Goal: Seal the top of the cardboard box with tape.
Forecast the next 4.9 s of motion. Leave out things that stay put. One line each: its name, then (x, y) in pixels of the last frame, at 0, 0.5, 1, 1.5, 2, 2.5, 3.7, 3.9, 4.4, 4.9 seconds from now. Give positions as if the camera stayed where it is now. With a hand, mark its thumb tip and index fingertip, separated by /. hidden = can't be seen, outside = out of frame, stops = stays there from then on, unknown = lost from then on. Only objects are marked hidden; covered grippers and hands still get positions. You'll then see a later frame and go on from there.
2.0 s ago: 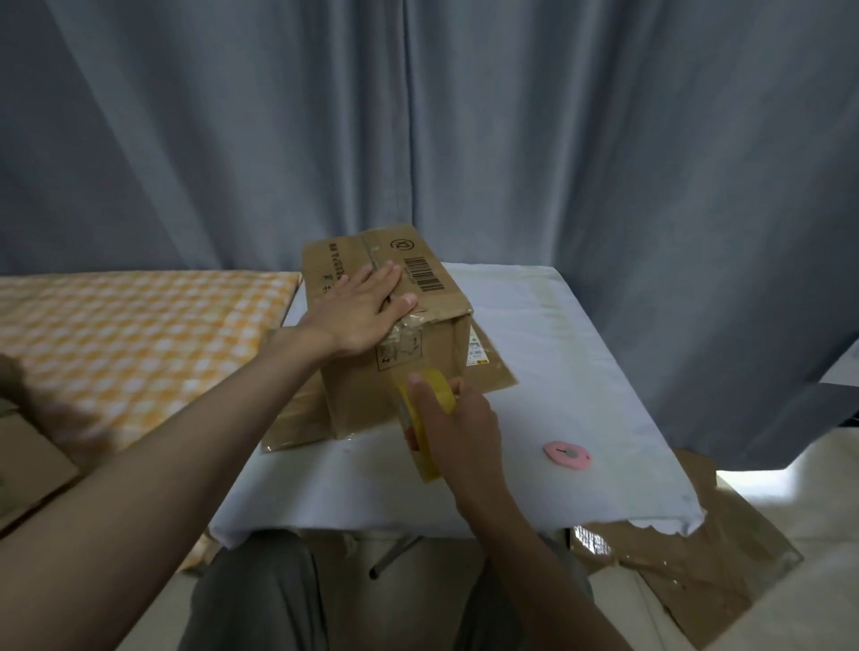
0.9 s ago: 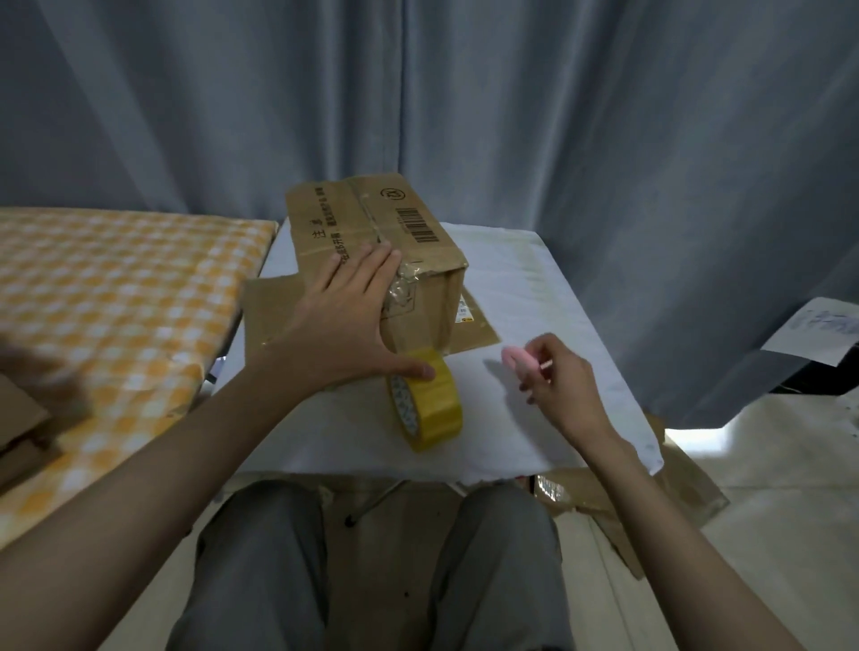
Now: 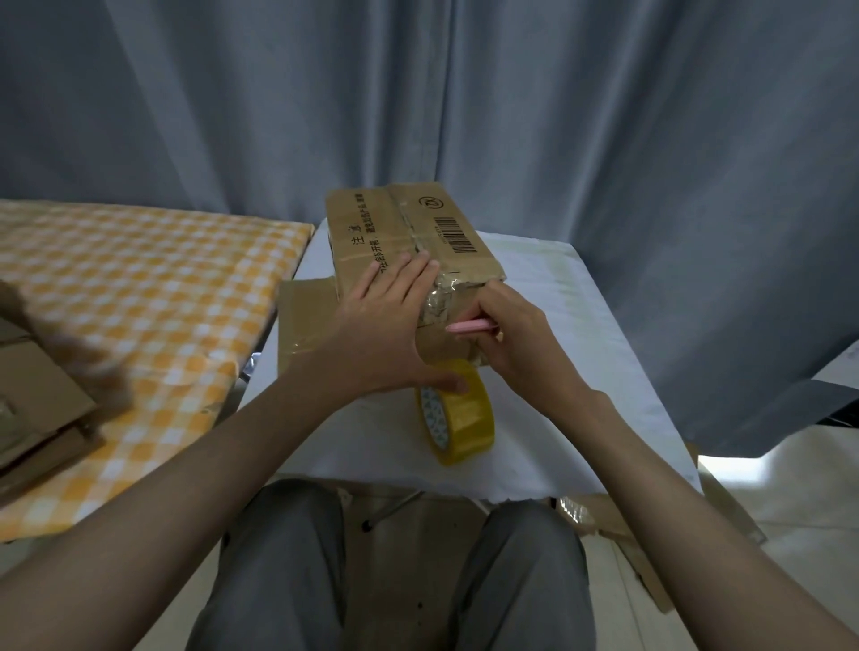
brown cardboard box: (409, 278) (408, 276) (413, 278) (415, 286) (415, 288) (415, 287) (412, 289) (413, 286) (455, 298) (441, 309)
yellow tape roll: (455, 412) (455, 411) (457, 411) (454, 413) (465, 416) (475, 415) (504, 406) (512, 412) (532, 415) (556, 411)
small pink cutter: (472, 326) (513, 348) hidden hidden hidden hidden hidden hidden hidden (531, 390)
left hand: (470, 382)/(432, 258) (472, 381)/(432, 253) (473, 381)/(433, 254) (450, 296)/(433, 272) (440, 293)/(443, 233) (449, 299)/(446, 234) (440, 311)/(434, 228) (446, 292)/(439, 228) (479, 325)/(489, 245) (449, 376)/(476, 258)
right hand: (465, 331)/(467, 326) (501, 342)/(508, 348) (453, 334)/(448, 349) (456, 351)/(454, 357) (485, 357)/(483, 360) (485, 353)/(485, 359) (512, 345)/(514, 347) (525, 352)/(526, 356) (551, 353)/(546, 357) (581, 347)/(571, 349)

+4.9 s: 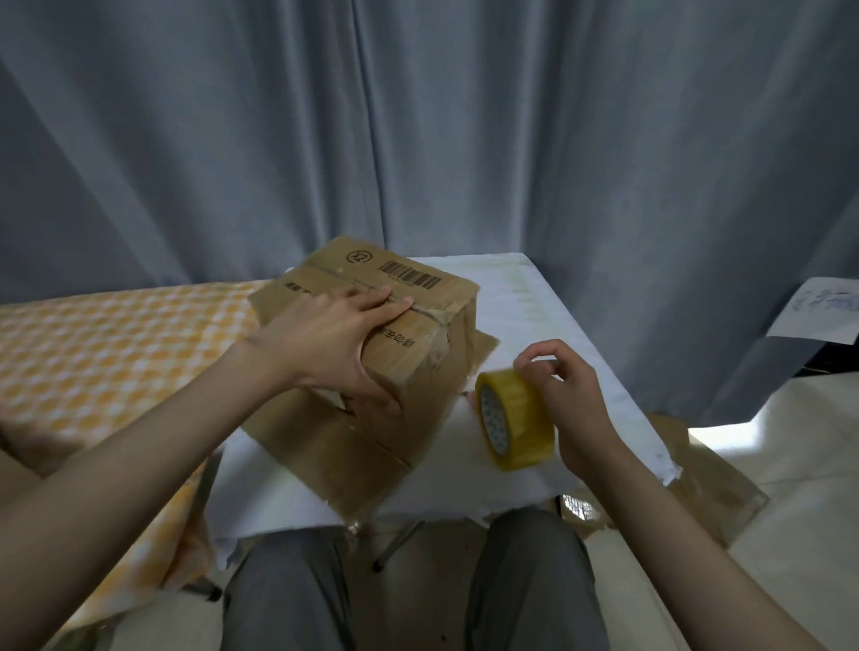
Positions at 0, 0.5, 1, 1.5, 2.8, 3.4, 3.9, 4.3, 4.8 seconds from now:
yellow tape roll: (514, 419) (536, 411) (526, 408) (512, 378) (487, 411) (481, 412) (466, 390) (468, 418) (470, 415)
left hand: (403, 406)/(414, 290) (476, 363)/(409, 280) (537, 339)/(523, 331) (504, 290)/(505, 291) (434, 247)/(440, 250) (437, 247)/(431, 207) (464, 313)/(460, 285) (480, 343)/(460, 280) (478, 366)/(464, 283)
right hand: (526, 355)/(518, 358) (547, 350)/(541, 352) (530, 329)/(534, 337) (523, 339)/(515, 354) (487, 372)/(468, 385) (477, 378)/(461, 389) (461, 355)/(446, 371) (468, 376)/(450, 395) (490, 404)/(495, 396)

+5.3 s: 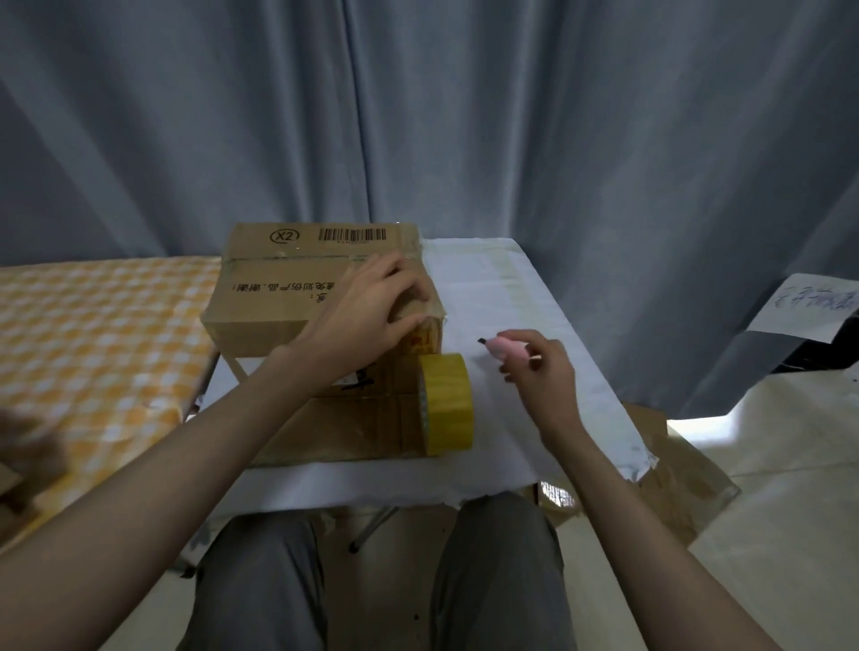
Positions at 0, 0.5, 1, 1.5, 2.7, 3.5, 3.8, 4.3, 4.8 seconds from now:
yellow tape roll: (444, 403) (447, 403) (450, 410) (448, 409) (447, 407) (478, 410) (484, 412) (491, 428) (492, 413)
small pink cutter: (507, 349) (486, 335) (467, 339) (464, 337) hidden hidden hidden hidden hidden
left hand: (428, 313)/(427, 291) (446, 375)/(419, 393) (448, 375)/(443, 404) (447, 367)/(446, 402) (453, 368)/(446, 406) (446, 319)/(423, 289) (457, 336)/(440, 299) (503, 366)/(492, 362) (492, 358)/(499, 350)
right hand: (500, 342)/(495, 341) (476, 341)/(476, 327) (459, 346)/(452, 333) (455, 343)/(445, 334) (428, 351)/(425, 353) (470, 358)/(462, 359) (486, 367)/(473, 362) (496, 378)/(483, 369) (475, 392)/(514, 343)

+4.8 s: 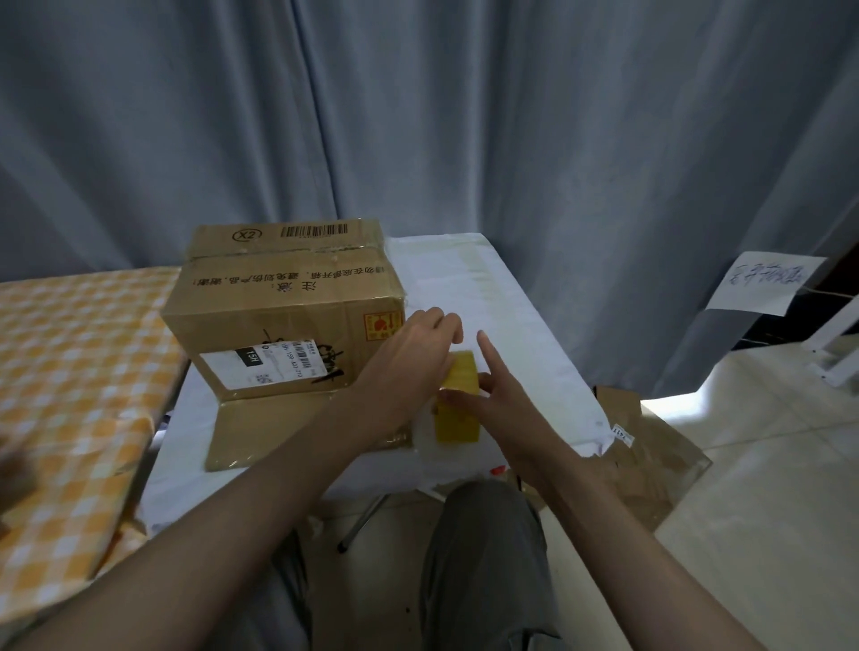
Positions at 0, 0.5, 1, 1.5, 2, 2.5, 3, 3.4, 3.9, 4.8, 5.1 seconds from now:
brown cardboard box: (287, 315) (287, 315) (287, 315) (286, 319) (259, 326) (259, 324) (262, 323) (258, 318) stops
yellow tape roll: (456, 397) (472, 375) (500, 367) (516, 378) (460, 380) stops
left hand: (453, 345)/(460, 337) (452, 308)/(455, 317) (463, 319)/(444, 307) (407, 310)/(402, 272) (376, 337)/(380, 290) (388, 329)/(384, 297) (388, 331)/(379, 333) (377, 320)/(377, 316) (376, 316)/(378, 309) (316, 275)/(312, 261) (206, 278)/(185, 270)
right hand: (440, 379)/(477, 330) (469, 344)/(478, 337) (494, 353)/(509, 322) (477, 381)/(487, 368) (382, 318)/(393, 312) (379, 332)/(388, 330) (367, 266)/(370, 275) (364, 265)/(373, 250) (373, 246)/(361, 251) (355, 269)/(351, 300) (343, 294)/(367, 313)

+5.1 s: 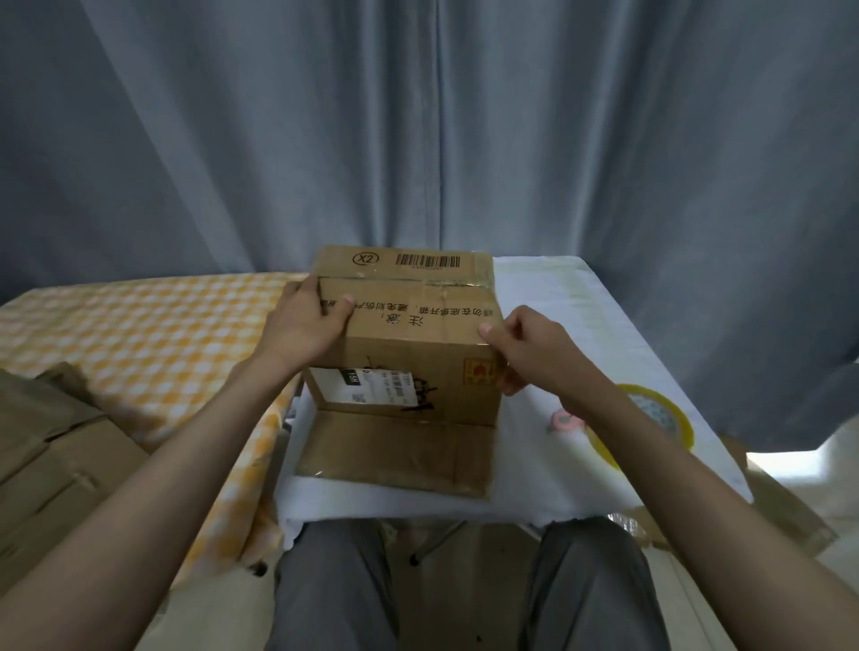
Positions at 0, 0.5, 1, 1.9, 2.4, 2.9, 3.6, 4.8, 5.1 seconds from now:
brown cardboard box: (403, 341) (417, 314) (419, 315) (419, 333) stops
yellow tape roll: (642, 427) (642, 427) (642, 427) (639, 442) (639, 401) (594, 433) (571, 399) (556, 345) (559, 345)
left hand: (352, 293)/(328, 283) (345, 282)/(346, 298) (345, 266)/(320, 250) (421, 311)/(416, 303) (547, 359)/(577, 328) (525, 350)/(528, 342) (401, 301)/(400, 311) (350, 321)/(327, 341) (463, 278)/(457, 253)
right hand: (482, 319)/(499, 339) (505, 252)/(514, 249) (449, 297)/(464, 290) (599, 465)/(626, 445) (626, 421)/(630, 405) (577, 420)/(567, 406) (531, 303)/(525, 336) (480, 312)/(527, 308) (488, 308)/(529, 312)

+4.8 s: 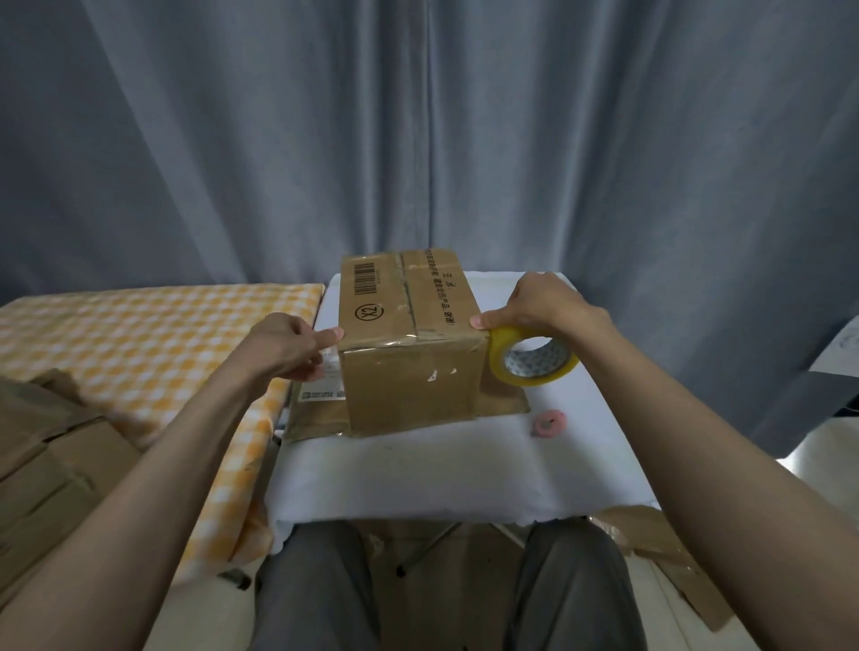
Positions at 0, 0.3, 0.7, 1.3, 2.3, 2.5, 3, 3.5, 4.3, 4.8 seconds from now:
yellow tape roll: (533, 349) (533, 349) (537, 351) (527, 371) (531, 365) (527, 367) (522, 369) (533, 365) (533, 361) (541, 354)
small pink cutter: (549, 423) (549, 423) (549, 423) (549, 423) (586, 377) (542, 348) (526, 351) (573, 441) (580, 439) (580, 439)
left hand: (343, 329)/(320, 348) (449, 290)/(445, 266) (484, 309)/(475, 284) (481, 312)/(475, 287) (526, 329)/(528, 330) (524, 326)/(529, 330) (520, 325)/(527, 330) (524, 327)/(531, 325) (486, 301)/(486, 303) (485, 310)/(485, 308)
right hand: (466, 322)/(510, 318) (473, 318)/(511, 323) (492, 308)/(534, 324) (563, 317)/(553, 332) (572, 374)/(567, 371) (531, 341)/(537, 335) (515, 341)/(518, 339) (552, 446)/(564, 437) (503, 340)/(488, 333) (498, 339)/(489, 333)

